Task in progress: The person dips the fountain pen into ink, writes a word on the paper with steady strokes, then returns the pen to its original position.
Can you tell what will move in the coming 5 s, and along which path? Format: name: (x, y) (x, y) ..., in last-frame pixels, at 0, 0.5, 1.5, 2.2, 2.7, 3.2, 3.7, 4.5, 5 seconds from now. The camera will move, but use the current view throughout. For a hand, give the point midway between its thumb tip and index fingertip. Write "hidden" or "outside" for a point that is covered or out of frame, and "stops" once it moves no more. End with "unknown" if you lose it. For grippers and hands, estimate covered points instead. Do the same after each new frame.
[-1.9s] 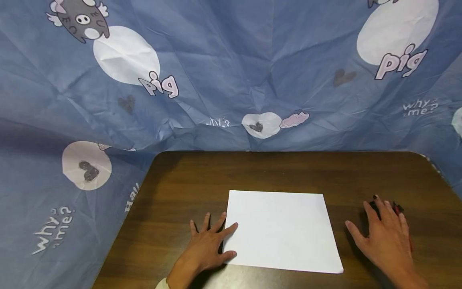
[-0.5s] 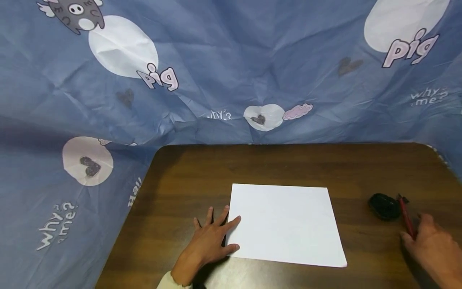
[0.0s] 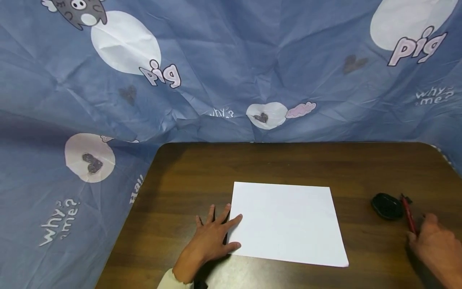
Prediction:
red fountain pen: (409, 217) (409, 216) (413, 210) (416, 201) (426, 207) (429, 205) (429, 208) (423, 207) (425, 212)
right hand: (412, 229) (411, 231) (415, 221) (423, 206) (414, 203) (427, 202) (423, 202) (412, 197) (413, 198)

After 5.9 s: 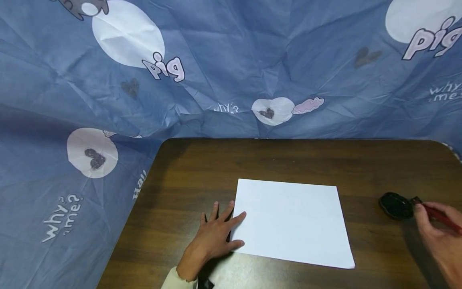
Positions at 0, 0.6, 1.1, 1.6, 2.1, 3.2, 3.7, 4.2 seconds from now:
red fountain pen: (438, 215) (437, 216) (434, 217) (435, 216) (428, 214) (419, 213) (419, 212) (423, 214)
right hand: (412, 200) (412, 198) (409, 199) (407, 202) (401, 204) (395, 206) stops

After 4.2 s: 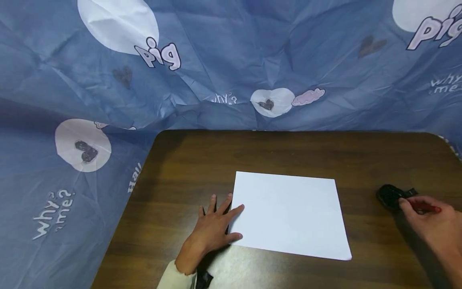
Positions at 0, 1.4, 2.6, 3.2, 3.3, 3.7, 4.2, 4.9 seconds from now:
red fountain pen: (419, 206) (430, 205) (398, 195) (385, 191) (383, 191) (370, 189) (349, 187) (320, 185)
right hand: (395, 199) (402, 192) (373, 184) (360, 182) (358, 182) (346, 180) (326, 179) (301, 178)

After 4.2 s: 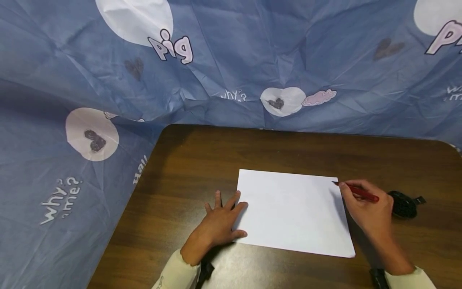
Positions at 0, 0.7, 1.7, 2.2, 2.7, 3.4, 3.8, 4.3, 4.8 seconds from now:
red fountain pen: (357, 191) (328, 188) (293, 188) (285, 188) (273, 186) stops
right hand: (334, 182) (308, 180) (275, 182) (267, 183) (257, 184) stops

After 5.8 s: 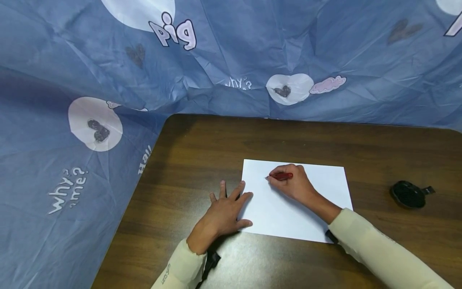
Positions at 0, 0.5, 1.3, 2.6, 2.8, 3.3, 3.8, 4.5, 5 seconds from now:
red fountain pen: (279, 176) (281, 176) (286, 176) (290, 178) (291, 177) (292, 178) (294, 178) (296, 179) (298, 180)
right hand: (264, 176) (265, 175) (269, 175) (274, 177) (274, 177) (275, 177) (277, 177) stops

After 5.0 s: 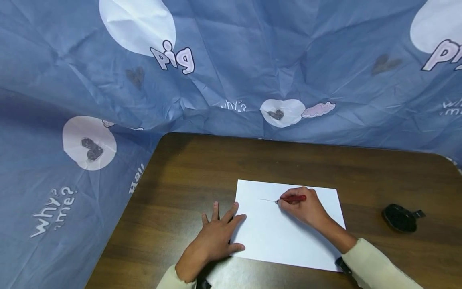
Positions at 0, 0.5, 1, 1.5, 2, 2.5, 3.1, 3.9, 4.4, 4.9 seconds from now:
red fountain pen: (292, 199) (293, 199) (297, 199) (301, 200) (305, 200) (309, 201) (316, 203) (328, 205) stops
right hand: (275, 198) (276, 198) (279, 198) (283, 199) (287, 199) (291, 200) (296, 201) (307, 201) stops

